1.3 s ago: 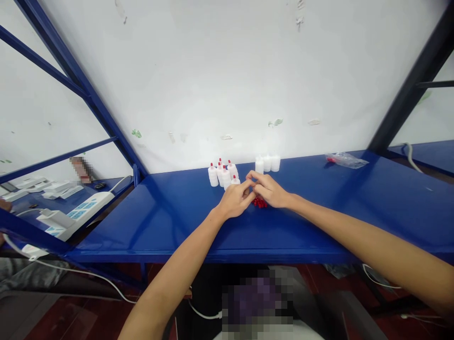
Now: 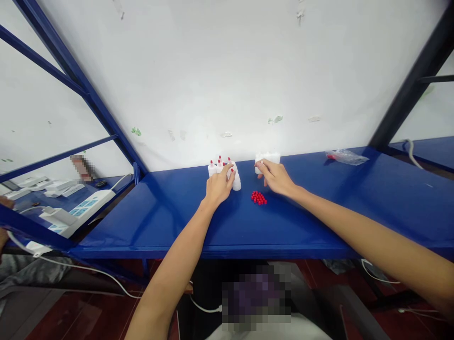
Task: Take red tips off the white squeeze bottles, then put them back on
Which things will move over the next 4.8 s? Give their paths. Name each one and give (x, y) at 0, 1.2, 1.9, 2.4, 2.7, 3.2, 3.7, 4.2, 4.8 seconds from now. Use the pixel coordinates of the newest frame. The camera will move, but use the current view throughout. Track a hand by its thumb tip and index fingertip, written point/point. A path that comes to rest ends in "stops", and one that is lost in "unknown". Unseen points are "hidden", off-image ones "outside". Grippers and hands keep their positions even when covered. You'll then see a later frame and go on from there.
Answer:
white squeeze bottle: (261, 168) (256, 177) (244, 173) (221, 171) (222, 172) (224, 173) hidden hidden hidden
white squeeze bottle: hidden hidden hidden (259, 164) (257, 166) (258, 171) (261, 175) stops
red bottle tip: hidden (249, 178) (238, 171) hidden hidden hidden hidden hidden hidden
left hand: (234, 173)/(233, 166) (248, 183)/(251, 178) (241, 175)/(240, 173) (229, 167)/(229, 167) (230, 167)/(230, 168) (230, 168)/(230, 166) (255, 202)/(248, 202) (255, 197)/(248, 193) (255, 196)/(249, 195)
right hand: (258, 164)/(254, 170) (251, 183)/(249, 182) (250, 175)/(246, 170) (263, 169)/(260, 155) (261, 170)/(258, 159) (257, 167)/(257, 164) (252, 181)/(254, 180) (257, 173)/(257, 176) (255, 175)/(257, 178)

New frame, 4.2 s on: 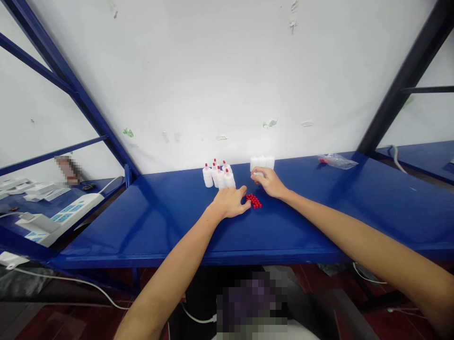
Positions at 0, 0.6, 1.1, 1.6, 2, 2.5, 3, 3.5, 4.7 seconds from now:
white squeeze bottle: (258, 176) (258, 177) (256, 178) (256, 179) (256, 179) (256, 180) (255, 179) (256, 180) (254, 187)
left hand: (250, 201)/(243, 196) (250, 200)/(244, 199) (253, 202)/(246, 198) (253, 202)/(245, 199) (254, 203)/(243, 201) (254, 201)/(246, 199) (254, 201)/(246, 200) (252, 200)/(246, 201) (250, 192)/(245, 197)
right hand: (252, 176)/(252, 179) (250, 179)/(252, 182) (249, 180)/(251, 183) (249, 180)/(251, 183) (248, 181)/(251, 184) (249, 181)/(251, 184) (248, 181)/(250, 184) (248, 182)/(250, 185) (249, 190)/(255, 195)

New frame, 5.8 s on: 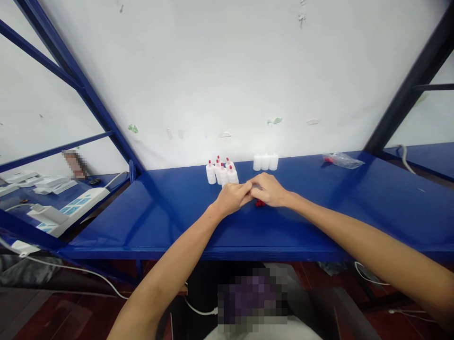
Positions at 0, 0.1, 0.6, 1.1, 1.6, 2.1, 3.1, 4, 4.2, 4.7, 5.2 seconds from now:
white squeeze bottle: (257, 187) (256, 187) (228, 193) (229, 192) (229, 192) (229, 192) (229, 192) hidden hidden hidden hidden
white squeeze bottle: hidden hidden hidden hidden hidden hidden hidden (249, 198) (249, 199) (256, 201) (238, 189)
left hand: (254, 193)/(250, 194) (252, 190)/(247, 194) (232, 190)/(220, 195) (240, 179)/(225, 187) (254, 191)/(239, 193) (257, 196)/(243, 195) (233, 183)/(220, 190) (240, 178)/(238, 191) (244, 181)/(237, 192) (261, 192)/(242, 195) (241, 174)/(229, 184)
right hand: (251, 192)/(254, 197) (248, 188)/(250, 193) (242, 192)/(238, 187) (247, 178)/(253, 190) (247, 189)/(258, 194) (245, 194)/(258, 196) (254, 176)/(254, 185) (242, 189)/(241, 197) (242, 186)/(243, 198) (241, 194)/(249, 201) (248, 171)/(243, 181)

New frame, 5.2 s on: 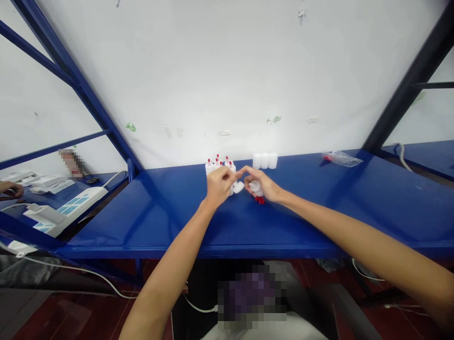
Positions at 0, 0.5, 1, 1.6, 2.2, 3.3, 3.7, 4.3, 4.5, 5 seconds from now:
white squeeze bottle: (255, 186) (260, 171) (264, 175) (264, 174) (262, 174) (258, 179) (258, 178) (259, 183) (259, 184) (257, 180)
left hand: (240, 172)/(229, 183) (236, 173)/(225, 178) (253, 191)/(253, 191) (254, 194)/(254, 191) (246, 199)/(249, 196) (251, 181)/(255, 181) (249, 179)/(253, 177) (252, 178)/(255, 178) (252, 180)/(256, 179) (259, 184)/(259, 183)
right hand: (248, 170)/(243, 179) (254, 174)/(252, 169) (260, 171)/(258, 176) (261, 172)/(258, 176) (258, 175)/(257, 178) (250, 180)/(251, 178) (250, 176)/(251, 176) (249, 175)/(248, 176) (248, 175)/(248, 177) (252, 182)/(251, 178)

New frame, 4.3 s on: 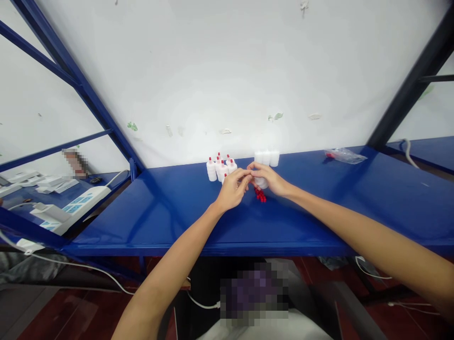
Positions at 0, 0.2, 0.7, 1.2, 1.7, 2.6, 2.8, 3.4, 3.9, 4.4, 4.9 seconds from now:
white squeeze bottle: (260, 181) (260, 182) (259, 178) (221, 173) (219, 175) hidden hidden hidden hidden hidden hidden
white squeeze bottle: hidden hidden hidden hidden hidden (254, 178) (255, 177) (240, 170) (227, 182) (227, 181) (216, 179)
white squeeze bottle: (275, 158) (275, 158) (275, 158) (275, 158) (275, 158) (275, 158) (275, 158) (275, 158) (275, 158) (273, 160) (264, 168)
red bottle tip: hidden hidden hidden hidden hidden hidden hidden (233, 166) (225, 168) (225, 166) (213, 167)
left hand: (254, 176)/(257, 176) (253, 178)/(257, 177) (260, 182)/(261, 181) (223, 165)/(226, 163) (227, 172)/(229, 173) (253, 176)/(252, 176) (252, 176)/(252, 176) (238, 168)/(236, 167) (229, 168)/(228, 168) (228, 166)/(227, 165) (257, 189)/(251, 199)
right hand: (251, 173)/(250, 174) (250, 173)/(250, 175) (253, 180)/(252, 176) (260, 170)/(255, 167) (255, 160)/(248, 158) (246, 181)/(246, 182) (249, 179)/(247, 181) (255, 165)/(249, 167) (277, 153)/(279, 146) (273, 156)/(274, 152) (260, 169)/(259, 170)

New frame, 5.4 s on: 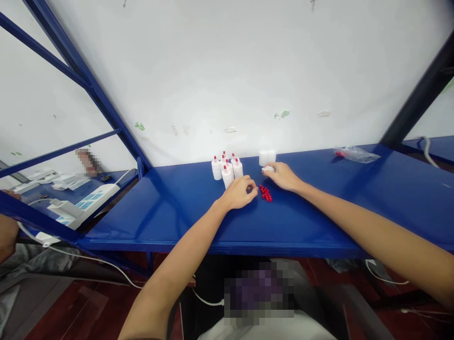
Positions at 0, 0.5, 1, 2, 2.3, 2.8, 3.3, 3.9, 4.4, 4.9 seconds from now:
red bottle tip: hidden hidden hidden hidden (260, 191) (260, 191) (260, 190) (257, 181) (255, 172) hidden
left hand: (256, 188)/(255, 193) (251, 187)/(251, 190) (259, 191)/(269, 183) (261, 191)/(266, 191) (260, 191)/(264, 191) (258, 191)/(262, 192) (259, 190)/(263, 190) (255, 176)/(260, 175) (255, 174)/(259, 173) (257, 179)/(261, 176)
right hand: (264, 172)/(262, 174) (264, 173)/(262, 173) (263, 172)/(261, 172) (263, 173)/(261, 173) (263, 173)/(261, 173) (263, 173)/(260, 173) (263, 174)/(259, 173) (253, 174)/(261, 183) (254, 172)/(259, 181) (253, 176)/(260, 184)

